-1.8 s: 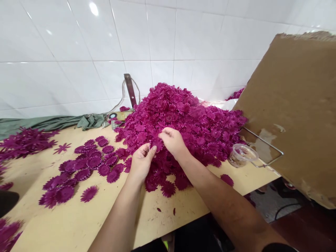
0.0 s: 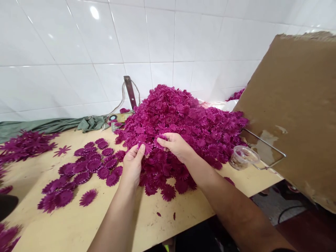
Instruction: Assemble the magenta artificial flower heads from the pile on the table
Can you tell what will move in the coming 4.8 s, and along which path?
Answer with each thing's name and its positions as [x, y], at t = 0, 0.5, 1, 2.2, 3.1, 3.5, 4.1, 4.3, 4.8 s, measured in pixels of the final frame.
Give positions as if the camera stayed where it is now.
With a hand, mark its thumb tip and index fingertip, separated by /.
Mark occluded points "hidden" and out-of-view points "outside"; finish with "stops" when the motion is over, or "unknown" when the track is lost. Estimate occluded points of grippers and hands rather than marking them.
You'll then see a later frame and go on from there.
stack of magenta fabric petals: [145, 148] [147, 148] [144, 147] [139, 148] [153, 150] [155, 150] [149, 150] [147, 151] [151, 150]
left hand: [149, 146]/[146, 149] [150, 146]/[146, 149] [149, 145]/[141, 137] [144, 145]/[140, 142] [155, 147]/[152, 141] [157, 148]/[154, 139] [153, 145]/[150, 145] [151, 143]/[149, 144] [150, 144]/[151, 147]
right hand: [154, 140]/[158, 143] [149, 140]/[159, 149] [156, 136]/[167, 144] [160, 139]/[162, 139] [158, 138]/[157, 140] [157, 137]/[157, 137] [145, 157]/[148, 146] [146, 155]/[147, 148] [154, 142]/[157, 142]

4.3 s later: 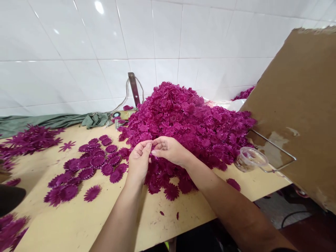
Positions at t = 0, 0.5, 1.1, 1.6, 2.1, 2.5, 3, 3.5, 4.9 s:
left hand: [156, 142]/[153, 143] [155, 143]/[155, 145] [152, 143]/[148, 153] [155, 146]/[152, 146] [156, 147]/[152, 149] [149, 142]/[150, 151] [158, 146]/[153, 149] [155, 145]/[152, 151] [151, 142]/[146, 156]
right hand: [150, 153]/[151, 147] [158, 141]/[161, 140] [149, 149]/[151, 146] [168, 129]/[170, 131] [162, 131]/[168, 138] [148, 150]/[150, 149] [159, 138]/[158, 135] [164, 131]/[165, 133] [160, 139]/[161, 139]

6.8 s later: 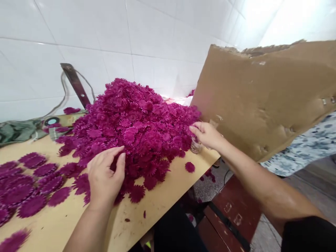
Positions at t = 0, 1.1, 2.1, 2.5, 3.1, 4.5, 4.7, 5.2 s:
stack of magenta fabric petals: hidden hidden [117, 152] [120, 153] [120, 149] [124, 148] [118, 152] [126, 149]
left hand: [125, 155]/[126, 148] [135, 158]/[137, 153] [117, 154]/[115, 142] [115, 152]/[119, 150] [94, 138]/[95, 140] [124, 153]/[123, 151] [115, 150]/[112, 155] [99, 151]/[97, 141]
right hand: [187, 128]/[192, 135] [201, 145]/[197, 146] [119, 151]/[127, 155] [120, 150]/[128, 156] [122, 152]/[133, 156] [120, 140]/[128, 152] [117, 152]/[125, 156] [126, 149]/[126, 151]

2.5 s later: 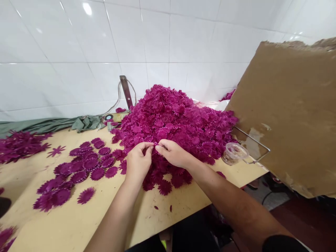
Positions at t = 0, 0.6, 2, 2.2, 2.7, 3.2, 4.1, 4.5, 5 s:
stack of magenta fabric petals: [155, 148] [157, 145] [159, 145] [154, 146] [161, 146] [156, 146] [160, 144] [161, 147] [160, 156]
left hand: [152, 147]/[154, 145] [138, 133]/[139, 134] [160, 149]/[158, 147] [153, 145]/[150, 148] [140, 144]/[139, 135] [161, 148]/[157, 143] [154, 146]/[154, 141] [163, 149]/[159, 147] [133, 138]/[130, 138]
right hand: [155, 146]/[162, 152] [158, 147]/[167, 152] [157, 137]/[162, 149] [153, 147]/[160, 151] [161, 145]/[161, 147] [158, 141]/[161, 151] [160, 145]/[162, 149] [158, 143]/[164, 153] [159, 155]/[166, 160]

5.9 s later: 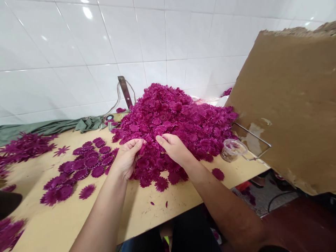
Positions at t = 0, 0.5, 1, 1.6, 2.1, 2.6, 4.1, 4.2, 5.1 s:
stack of magenta fabric petals: [159, 142] [152, 141] [157, 138] [152, 144] [158, 141] [159, 148] [156, 143] [156, 144] [146, 149]
left hand: [148, 141]/[144, 142] [144, 133]/[142, 136] [146, 141]/[147, 138] [141, 134]/[138, 137] [156, 145]/[156, 142] [123, 131]/[125, 132] [163, 147]/[160, 150] [163, 147]/[160, 149] [147, 142]/[147, 157]
right hand: [155, 137]/[162, 145] [148, 139]/[147, 139] [153, 133]/[162, 143] [149, 145]/[151, 148] [156, 138]/[165, 146] [156, 146]/[158, 150] [157, 143]/[162, 149] [156, 141]/[163, 149] [148, 145]/[150, 148]

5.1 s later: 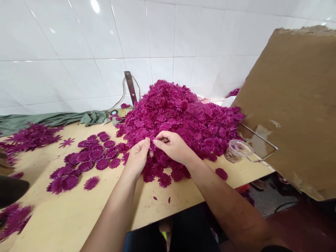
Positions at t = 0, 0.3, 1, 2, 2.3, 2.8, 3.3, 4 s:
stack of magenta fabric petals: [152, 145] [156, 147] [149, 155] [145, 145] [144, 145] [141, 147] [140, 150] [118, 146]
left hand: [154, 137]/[152, 153] [160, 145]/[156, 154] [153, 154]/[152, 155] [148, 142]/[142, 139] [148, 143]/[144, 141] [143, 144]/[138, 145] [147, 147]/[145, 143] [135, 141]/[130, 142]
right hand: [153, 140]/[155, 144] [158, 131]/[161, 135] [157, 121]/[160, 120] [152, 126]/[159, 138] [146, 136]/[151, 142] [151, 139]/[151, 139] [150, 136]/[159, 143] [166, 126]/[173, 138]

